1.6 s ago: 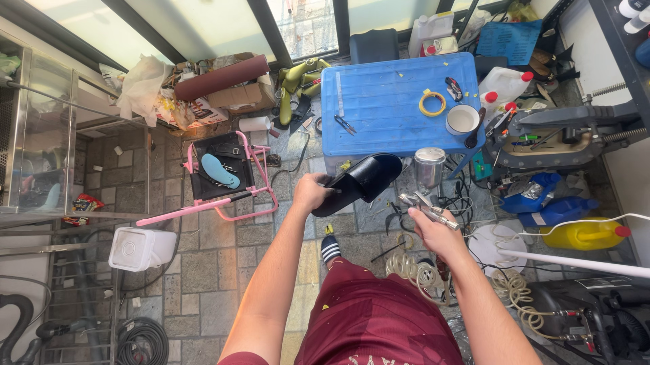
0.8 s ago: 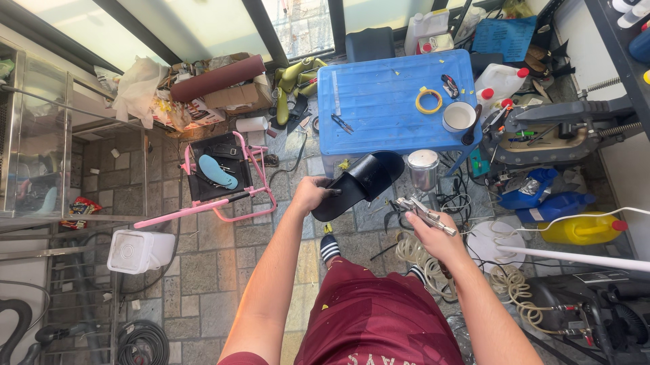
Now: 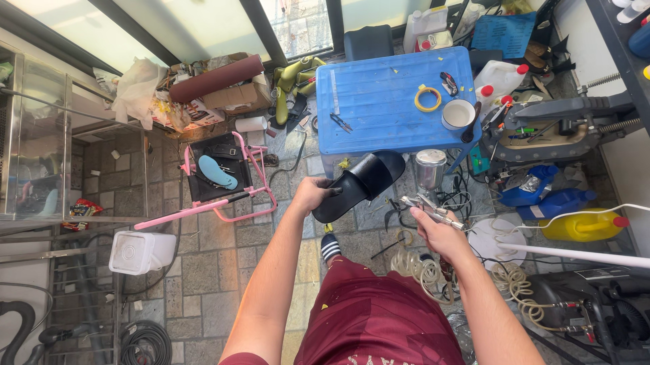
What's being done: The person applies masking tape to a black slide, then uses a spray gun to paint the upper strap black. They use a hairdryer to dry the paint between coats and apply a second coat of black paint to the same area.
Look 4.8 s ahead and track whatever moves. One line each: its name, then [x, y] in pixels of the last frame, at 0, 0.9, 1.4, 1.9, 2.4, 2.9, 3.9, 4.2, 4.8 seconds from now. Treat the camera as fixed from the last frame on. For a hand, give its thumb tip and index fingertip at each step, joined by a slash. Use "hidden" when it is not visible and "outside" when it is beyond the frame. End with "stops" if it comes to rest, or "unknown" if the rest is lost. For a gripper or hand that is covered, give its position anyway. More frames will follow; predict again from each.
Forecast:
left hand: [339, 192]/[336, 185] [339, 192]/[336, 185] [338, 189]/[338, 185] [338, 190]/[338, 185] [339, 189]/[341, 186] [340, 190]/[342, 189] [339, 191]/[342, 190] [337, 191]/[341, 189] [341, 193]/[345, 199]

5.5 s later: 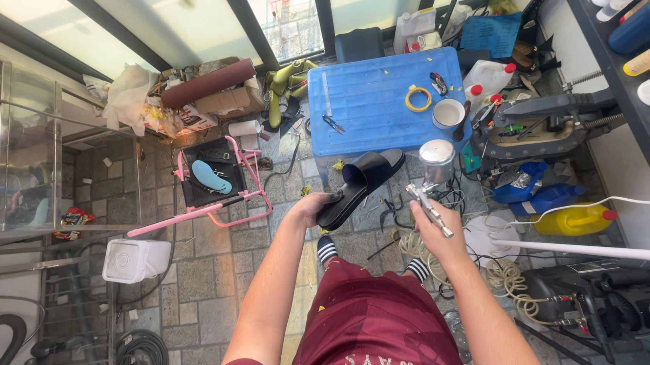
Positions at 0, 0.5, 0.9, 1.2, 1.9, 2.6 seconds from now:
metal spray gun with paint cup: [430, 201] [416, 206] [424, 202] [435, 199] [424, 201] [469, 206]
left hand: [338, 194]/[342, 201] [338, 193]/[341, 200] [338, 194]/[341, 200] [338, 194]/[341, 201] [337, 194]/[340, 201] [349, 201]/[343, 191]
right hand: [414, 204]/[417, 218] [402, 216]/[407, 233] [407, 209]/[415, 229] [416, 204]/[421, 225] [406, 209]/[407, 227] [449, 208]/[452, 204]

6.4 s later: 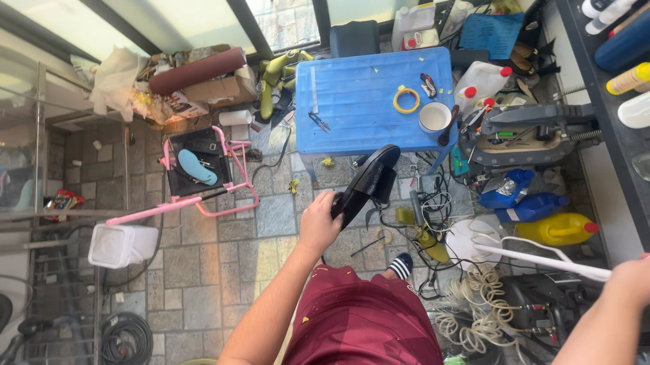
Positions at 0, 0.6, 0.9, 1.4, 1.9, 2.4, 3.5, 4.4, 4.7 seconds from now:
black slide sandal: [368, 187] [364, 189] [359, 185] [344, 200] [349, 190] [345, 188] [347, 186] [343, 187] [341, 183]
pink and white hair dryer: hidden [502, 213] [426, 200] [402, 202] [388, 203] [377, 195] [384, 194] [377, 190] [372, 191]
left hand: [341, 215]/[339, 194] [332, 215]/[334, 196] [327, 212]/[330, 194] [333, 217]/[326, 200] [322, 214]/[323, 196] [321, 212]/[323, 196] [320, 209]/[321, 193] stops
right hand: outside [463, 241]/[482, 230] [415, 225]/[429, 212] [397, 227]/[409, 210] [384, 228]/[393, 207] [373, 221]/[379, 207] [379, 215]/[387, 200] [369, 212]/[378, 205] [368, 212]/[378, 205]

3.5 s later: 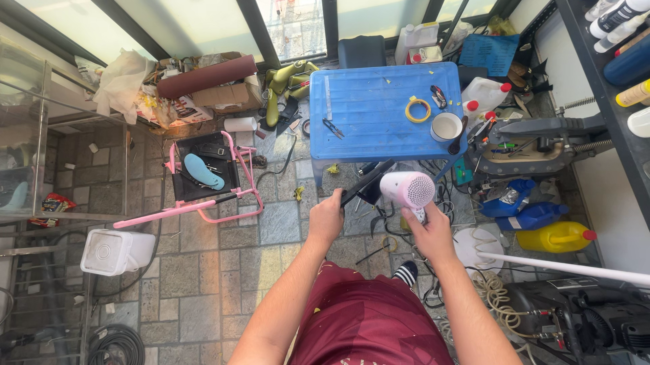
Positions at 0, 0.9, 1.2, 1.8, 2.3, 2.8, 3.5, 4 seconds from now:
right hand: [405, 210]/[411, 196] [394, 208]/[401, 202] [393, 208]/[401, 201] [406, 208]/[408, 199] [414, 209]/[415, 199] [418, 209]/[414, 200] [406, 209]/[414, 195] [405, 210]/[415, 198]

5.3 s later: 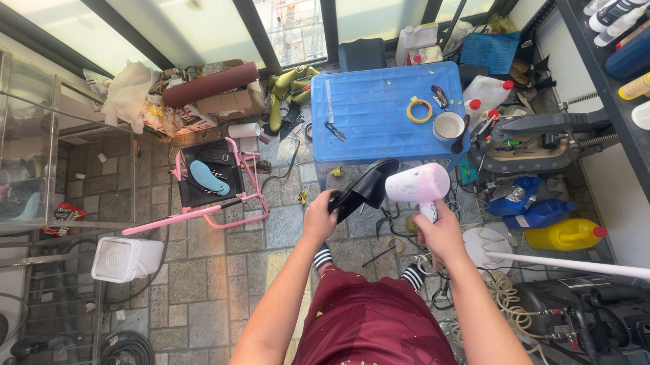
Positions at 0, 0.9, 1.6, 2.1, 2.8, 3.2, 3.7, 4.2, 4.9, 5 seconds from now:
black slide sandal: [364, 190] [362, 197] [362, 199] [361, 202] stops
pink and white hair dryer: [418, 186] [420, 182] [415, 183] [412, 185] [418, 183] [415, 184] [431, 179] [425, 184] [420, 184] [418, 182]
left hand: [336, 210]/[336, 192] [343, 209]/[339, 196] [343, 210]/[340, 199] [344, 212]/[343, 202] [346, 213]/[344, 202] [346, 215]/[343, 204] [345, 218]/[346, 207] [345, 216]/[349, 207] stops
right hand: [413, 216]/[415, 207] [418, 212]/[421, 201] [410, 211]/[411, 201] [408, 215]/[409, 203] [415, 215]/[420, 200] [409, 217]/[411, 203] [421, 210]/[426, 202] [422, 216]/[426, 199] [412, 215]/[414, 205] [417, 215]/[421, 199]

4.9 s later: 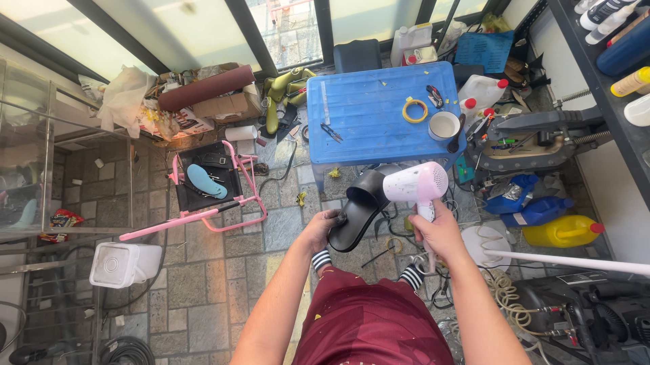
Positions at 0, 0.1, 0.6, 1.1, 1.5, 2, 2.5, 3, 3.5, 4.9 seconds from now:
pink and white hair dryer: [416, 185] [415, 183] [422, 185] [421, 189] [418, 194] [418, 196] [442, 195] [439, 195] [422, 194] [418, 188]
left hand: [343, 217]/[349, 213] [343, 217]/[348, 213] [343, 217]/[348, 213] [340, 215]/[344, 216] [343, 215]/[347, 217] [344, 215]/[348, 217] [349, 219]/[339, 203] [348, 215]/[346, 202] stops
right hand: [410, 216]/[411, 206] [414, 216]/[418, 200] [417, 217]/[420, 205] [414, 219]/[417, 209] [414, 222]/[418, 209] [413, 224]/[416, 208] [431, 220]/[438, 210] [428, 221]/[432, 213] [411, 221]/[416, 213] [412, 216]/[416, 202]

